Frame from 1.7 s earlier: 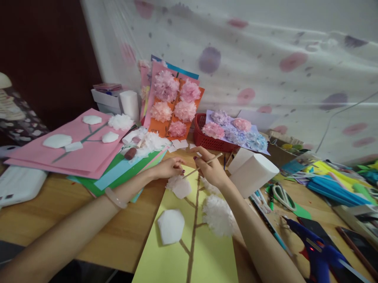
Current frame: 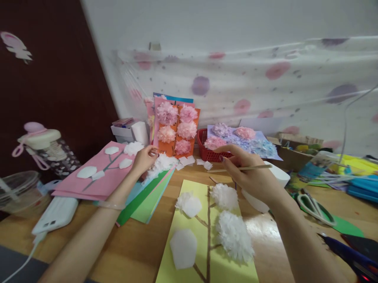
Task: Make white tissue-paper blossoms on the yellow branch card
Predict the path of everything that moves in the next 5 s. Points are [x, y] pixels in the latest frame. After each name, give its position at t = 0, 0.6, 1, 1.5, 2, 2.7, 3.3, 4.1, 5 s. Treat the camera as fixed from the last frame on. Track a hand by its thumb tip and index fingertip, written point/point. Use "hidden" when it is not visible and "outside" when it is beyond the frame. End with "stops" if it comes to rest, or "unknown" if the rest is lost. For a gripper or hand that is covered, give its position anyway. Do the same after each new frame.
thin wooden stick: [239, 169] [251, 165] [226, 166] [222, 168] [220, 168] [221, 167] [218, 169] stops
small white tissue square: hidden hidden [184, 171] [187, 176] [184, 175] [188, 179] [188, 177] [188, 182] [186, 180]
left hand: [155, 152]/[157, 153] [167, 151]/[162, 152] [184, 168]/[182, 162] [184, 177]/[188, 167] [184, 173]/[183, 161] [187, 177]/[187, 165] [189, 177]/[188, 167] [190, 183]/[190, 170] [189, 181]/[189, 170]
right hand: [224, 161]/[215, 155] [233, 156]/[223, 150] [213, 159]/[208, 154] [209, 160]/[206, 155] [214, 162]/[209, 156] [215, 161]/[210, 155] [213, 163]/[209, 158] stops

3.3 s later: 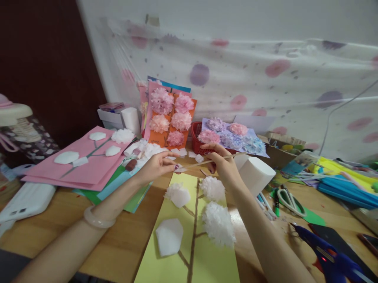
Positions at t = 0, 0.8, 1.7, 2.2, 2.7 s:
thin wooden stick: [210, 161] [208, 164] [208, 163] [205, 167] [201, 170]
small white tissue square: [180, 168] [179, 173] [178, 171] [176, 183] [175, 188]
left hand: [180, 168]/[180, 158] [181, 174]/[182, 161] [180, 172]/[181, 161] [175, 185]/[179, 173] [177, 185]/[182, 172]
right hand: [207, 155]/[202, 150] [208, 156]/[204, 151] [206, 157]/[202, 151] [197, 163]/[192, 157] [195, 168]/[188, 161]

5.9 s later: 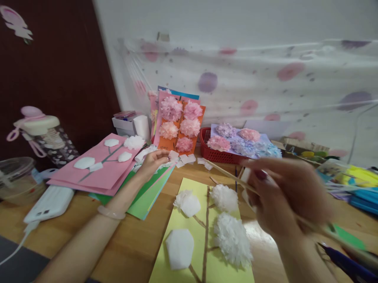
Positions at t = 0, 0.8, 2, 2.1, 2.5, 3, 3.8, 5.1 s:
thin wooden stick: [283, 211] [232, 172] [227, 169] [227, 170] [226, 169] [226, 169] [225, 170] [220, 173]
small white tissue square: [173, 157] [189, 177] [190, 177] [190, 177] [188, 178] [190, 179] [188, 181] [183, 178]
left hand: [170, 159]/[171, 156] [192, 179]/[193, 176] [194, 182]/[193, 174] [194, 182]/[193, 174] [194, 183]/[194, 174] [194, 186]/[196, 177] [191, 182]/[196, 175] [183, 182]/[186, 170]
right hand: [237, 169]/[229, 160] [216, 164]/[211, 159] [217, 163]/[213, 158] [217, 163]/[214, 159] [218, 163]/[214, 159] [220, 163]/[215, 159] [214, 165]/[211, 162] [210, 167]/[208, 163]

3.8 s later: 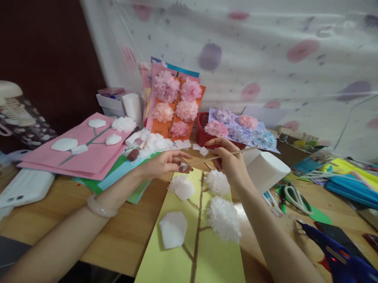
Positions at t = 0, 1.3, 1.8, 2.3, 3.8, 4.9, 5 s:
thin wooden stick: [223, 156] [218, 158] [207, 165] [206, 166] [222, 157] [235, 150] [231, 152]
small white tissue square: [184, 166] [178, 163] [178, 178] hidden hidden hidden hidden
small white tissue square: hidden hidden hidden hidden hidden [173, 144] [179, 151]
left hand: [187, 167]/[192, 160] [178, 167]/[181, 155] [180, 179]/[186, 165] unknown
right hand: [213, 150]/[209, 147] [208, 153]/[205, 148] [197, 161]/[193, 155] [196, 164]/[190, 156] [211, 151]/[205, 146] [225, 144]/[220, 138] [220, 146]/[215, 141]

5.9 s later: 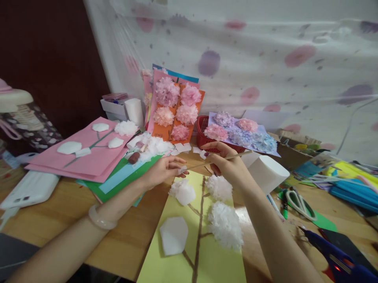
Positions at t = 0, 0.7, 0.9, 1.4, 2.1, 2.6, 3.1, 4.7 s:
thin wooden stick: [219, 161] [219, 161] [221, 160] [221, 160] [217, 161] [216, 161] [202, 169] [186, 160]
small white tissue square: [182, 171] [183, 169] [182, 169] [183, 171] [182, 173] [178, 168] [176, 179] [178, 186]
left hand: [188, 170]/[185, 164] [186, 170]/[185, 162] [186, 172]/[184, 161] [186, 173]/[186, 161] [185, 178]/[188, 161] [180, 170]/[180, 159] [176, 175]/[179, 160] [174, 204]/[188, 173]
right hand: [206, 155]/[202, 149] [206, 156]/[203, 151] [209, 154]/[206, 148] [210, 155]/[206, 149] [206, 157]/[203, 152] [205, 153]/[204, 153] [191, 152]/[195, 175] [179, 154]/[180, 168]

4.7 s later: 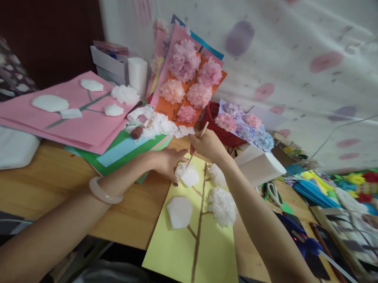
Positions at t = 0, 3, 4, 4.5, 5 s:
thin wooden stick: [197, 145] [296, 209] [234, 187] [238, 192] [243, 190]
small white tissue square: hidden hidden [193, 171] [193, 182] [196, 175]
left hand: [178, 185]/[192, 158] [167, 132]/[169, 130] [197, 167]/[194, 158] [198, 179]/[197, 166] [199, 179]/[198, 162]
right hand: [191, 138]/[190, 152] [261, 188]/[268, 196] [242, 174]/[227, 188] [244, 176]/[231, 197] [250, 175]/[236, 193]

